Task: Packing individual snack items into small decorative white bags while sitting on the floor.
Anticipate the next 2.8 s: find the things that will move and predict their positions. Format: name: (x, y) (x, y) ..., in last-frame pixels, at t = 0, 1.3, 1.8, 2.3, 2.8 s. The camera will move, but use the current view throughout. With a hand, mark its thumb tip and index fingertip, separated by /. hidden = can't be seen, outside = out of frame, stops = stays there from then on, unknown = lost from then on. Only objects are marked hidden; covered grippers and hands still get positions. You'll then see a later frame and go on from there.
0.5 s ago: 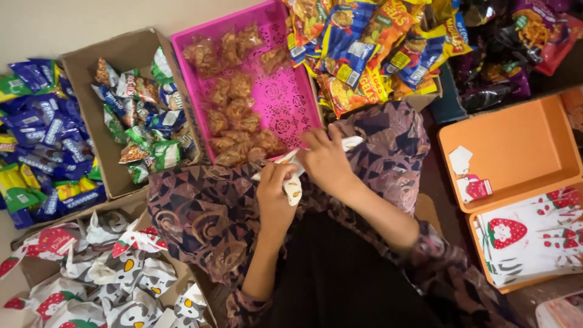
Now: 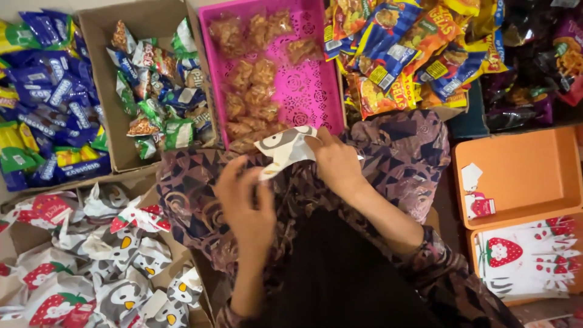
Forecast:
white penguin-print bag: (290, 149) (269, 188) (235, 156) (269, 139) (294, 128)
clear packet of brown snacks: hidden hidden (239, 130) (282, 106) (269, 153)
left hand: (265, 181)/(266, 171) (256, 206)/(252, 185) (214, 191)/(205, 160) (246, 158)/(244, 126) (265, 157)/(261, 125)
right hand: (318, 149)/(308, 142) (293, 186)/(271, 181) (230, 151)/(221, 136) (288, 122)/(281, 110) (282, 150)/(275, 136)

